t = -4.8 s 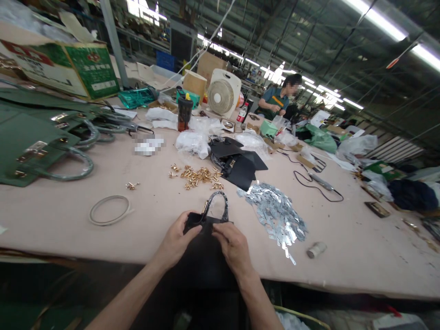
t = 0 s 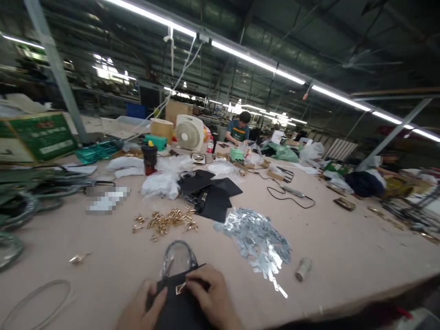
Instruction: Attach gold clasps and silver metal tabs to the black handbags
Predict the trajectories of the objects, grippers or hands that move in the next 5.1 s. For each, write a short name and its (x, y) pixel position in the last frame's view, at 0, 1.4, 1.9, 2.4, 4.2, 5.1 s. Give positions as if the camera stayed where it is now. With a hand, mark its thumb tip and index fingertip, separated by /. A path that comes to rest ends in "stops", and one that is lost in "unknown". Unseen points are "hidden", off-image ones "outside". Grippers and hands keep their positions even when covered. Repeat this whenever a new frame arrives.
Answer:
black handbag panel with handle: (184, 310) (171, 319) (168, 322) (169, 318) (165, 323) (161, 318)
square gold clasp: (181, 288) (170, 282) (170, 283) (169, 282) (165, 284) (162, 282)
right hand: (188, 283)/(185, 279) (189, 219)/(190, 219) (184, 221)/(187, 220) (189, 217)/(189, 219) (206, 247)/(203, 248) (143, 304)/(143, 292)

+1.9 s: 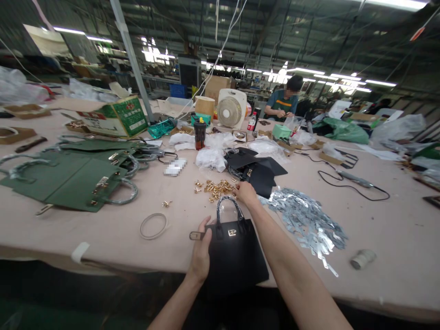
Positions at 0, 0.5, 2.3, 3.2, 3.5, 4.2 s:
left hand: (208, 229)/(208, 218) (207, 229)/(207, 218) (205, 229)/(206, 217) (205, 229)/(210, 221) (206, 229)/(212, 221) (214, 222)/(210, 216)
right hand: (233, 191)/(235, 190) (239, 188)/(238, 190) (255, 214)/(252, 215) (217, 240)/(215, 233) (217, 239)/(212, 232) (262, 210)/(264, 204)

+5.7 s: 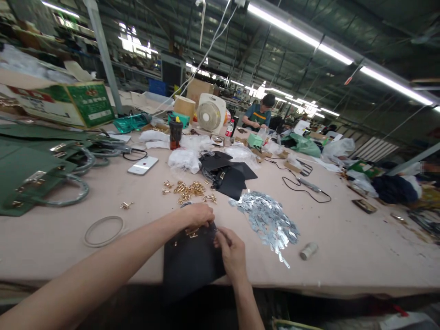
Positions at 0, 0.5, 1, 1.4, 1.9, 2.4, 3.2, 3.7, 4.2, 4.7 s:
left hand: (207, 227)/(209, 226) (212, 228)/(214, 225) (239, 208)/(235, 215) (209, 235)/(202, 222) (211, 238)/(203, 221) (210, 237)/(202, 221) (209, 239)/(202, 223) (209, 240)/(202, 222) (208, 240)/(202, 222) (209, 236)/(203, 224)
right hand: (220, 235)/(216, 230) (214, 237)/(209, 230) (217, 231)/(214, 228) (218, 227)/(217, 223) (217, 226)/(216, 220) (215, 229)/(213, 222) (215, 229)/(208, 226) (213, 235)/(211, 232) (212, 233)/(208, 228) (211, 236)/(210, 217)

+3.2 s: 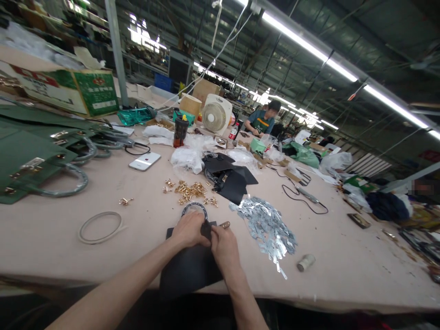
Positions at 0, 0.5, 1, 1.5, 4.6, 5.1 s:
black handbag panel with handle: (192, 259) (194, 259) (193, 258) (196, 259) (215, 254) (211, 256)
left hand: (209, 243)/(203, 225) (209, 244)/(203, 225) (208, 243)/(203, 224) (210, 240)/(204, 227) (211, 245)/(213, 233) (230, 247)/(233, 234)
right hand: (216, 233)/(209, 229) (214, 239)/(211, 236) (213, 237)/(208, 232) (212, 240)/(213, 220) (291, 269)/(288, 266) (285, 266)/(283, 264)

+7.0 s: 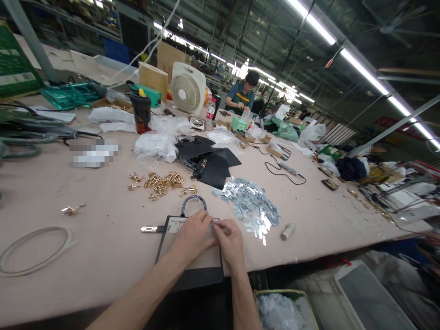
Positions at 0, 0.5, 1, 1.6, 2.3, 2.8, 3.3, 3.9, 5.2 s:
black handbag panel with handle: (191, 252) (192, 252) (190, 247) (193, 253) (191, 258) (187, 261) (189, 257) stops
silver metal tab: hidden hidden hidden (266, 238) (207, 227) (179, 230) (182, 227) (171, 232) hidden
left hand: (214, 236)/(213, 225) (214, 234)/(214, 225) (218, 234)/(214, 220) (202, 236)/(208, 221) (177, 242)/(179, 224) (173, 239)/(178, 233) (177, 242)/(179, 225) (178, 242)/(179, 224) (172, 239)/(178, 222)
right hand: (215, 225)/(214, 224) (216, 227)/(221, 218) (277, 239)/(273, 238) (267, 240)/(265, 240) (209, 230)/(208, 224) (182, 230)/(182, 225) (185, 229)/(183, 225) (176, 233)/(169, 231) (171, 248)/(166, 246)

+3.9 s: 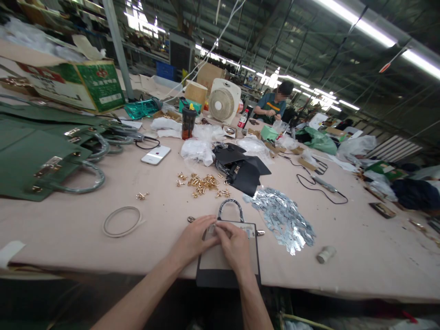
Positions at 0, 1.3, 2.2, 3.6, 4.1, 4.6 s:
left hand: (219, 238)/(219, 221) (212, 234)/(217, 219) (227, 235)/(232, 235) unknown
right hand: (219, 229)/(213, 226) (218, 240)/(213, 237) (260, 256)/(245, 259) (302, 226)/(310, 221) (278, 215)/(279, 206) (288, 211)/(285, 205)

